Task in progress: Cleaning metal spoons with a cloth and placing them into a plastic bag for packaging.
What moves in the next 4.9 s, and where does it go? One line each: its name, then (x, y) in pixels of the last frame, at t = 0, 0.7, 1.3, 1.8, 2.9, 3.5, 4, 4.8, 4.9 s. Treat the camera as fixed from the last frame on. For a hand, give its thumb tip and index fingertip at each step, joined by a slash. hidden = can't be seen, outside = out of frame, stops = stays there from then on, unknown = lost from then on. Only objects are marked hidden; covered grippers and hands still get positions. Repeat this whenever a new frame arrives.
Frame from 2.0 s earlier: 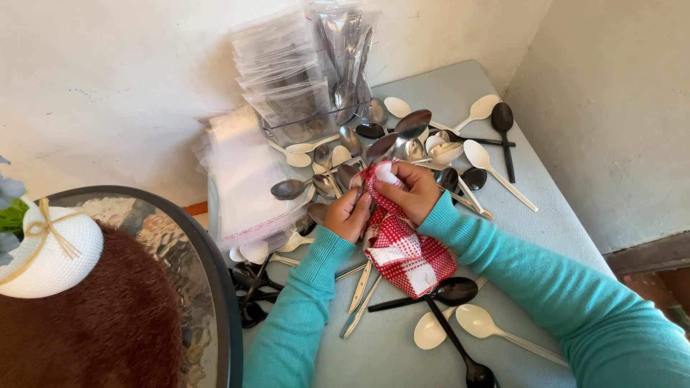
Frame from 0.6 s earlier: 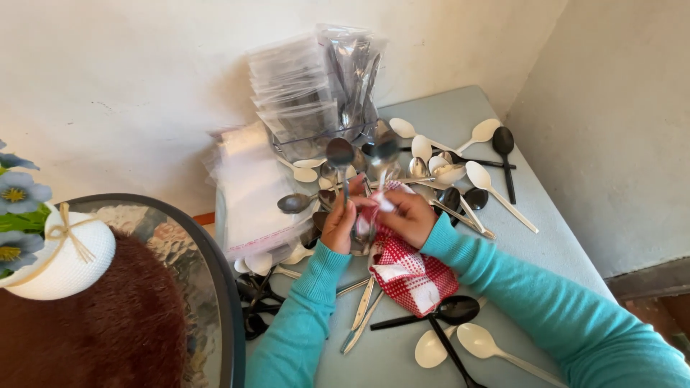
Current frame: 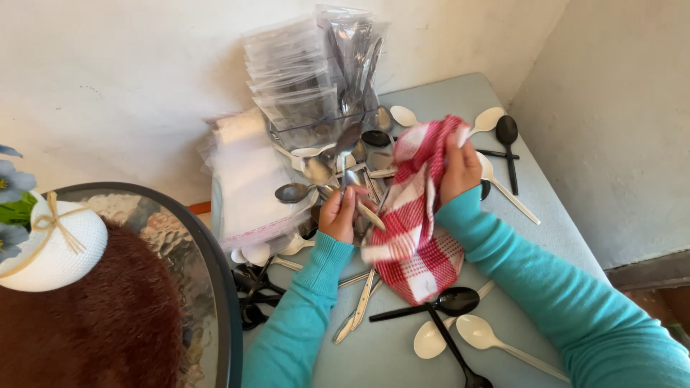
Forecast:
red and white checkered cloth: (416, 216) (413, 227) (417, 235) (419, 230) (414, 243) (420, 230) (416, 242) (408, 246) (408, 246)
pair of metal spoons: (343, 179) (377, 186) (383, 189) (386, 189) (389, 166) (390, 186) (363, 169) (352, 178) (352, 180)
left hand: (349, 191)/(367, 193) (376, 204)/(389, 207) (385, 206)/(393, 208) (381, 206)/(380, 227) (386, 206)/(373, 230) (389, 215)/(370, 238) (370, 201)/(384, 210) (358, 196)/(354, 174) (362, 198)/(358, 174)
right hand: (443, 139)/(440, 137) (430, 155)/(422, 144) (410, 158)/(416, 155) (427, 145)/(427, 145) (380, 187)/(387, 181) (425, 144)/(430, 145) (406, 162)/(410, 147) (371, 199)/(371, 213) (369, 205)/(370, 214)

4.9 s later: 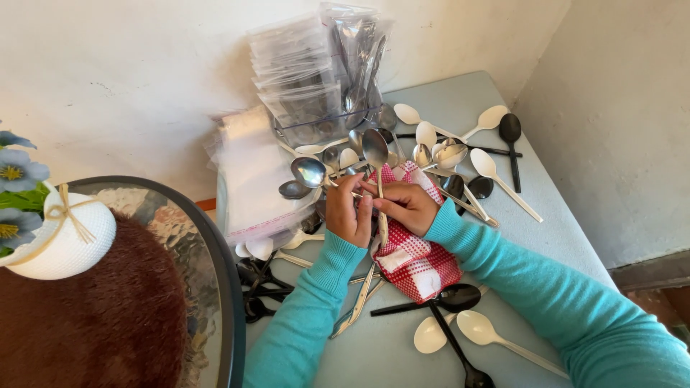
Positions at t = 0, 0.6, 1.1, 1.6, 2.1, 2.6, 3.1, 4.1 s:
pair of metal spoons: (356, 179) (385, 169) (389, 159) (388, 161) (385, 161) (384, 162) (385, 161) (396, 183)
clear plastic bag: hidden hidden (254, 173) (252, 176) (253, 172) (256, 174) (260, 168) (348, 181)
left hand: (365, 197)/(361, 173) (366, 191)/(349, 163) (281, 206)/(260, 167) (266, 197)/(257, 177) (258, 184)/(257, 183) (241, 177)/(239, 170) (247, 175)/(251, 179) (369, 195)/(342, 162)
right hand: (372, 204)/(373, 213) (385, 180)/(382, 181) (391, 172)/(389, 173) (391, 172)/(389, 172) (392, 171)/(389, 172) (392, 173)/(389, 173) (394, 172)/(390, 171) (387, 191)/(383, 195)

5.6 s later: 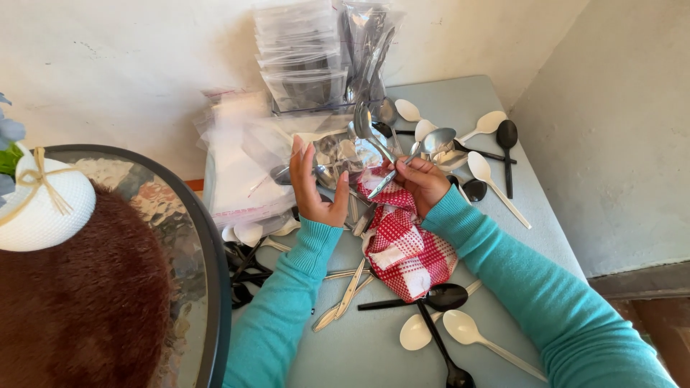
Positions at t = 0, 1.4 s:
pair of metal spoons: (396, 156) (384, 168)
clear plastic bag: (318, 149) (350, 169)
left hand: (344, 170)/(308, 144) (337, 169)/(340, 165)
right hand: (398, 163)/(390, 162) (385, 178)/(382, 177)

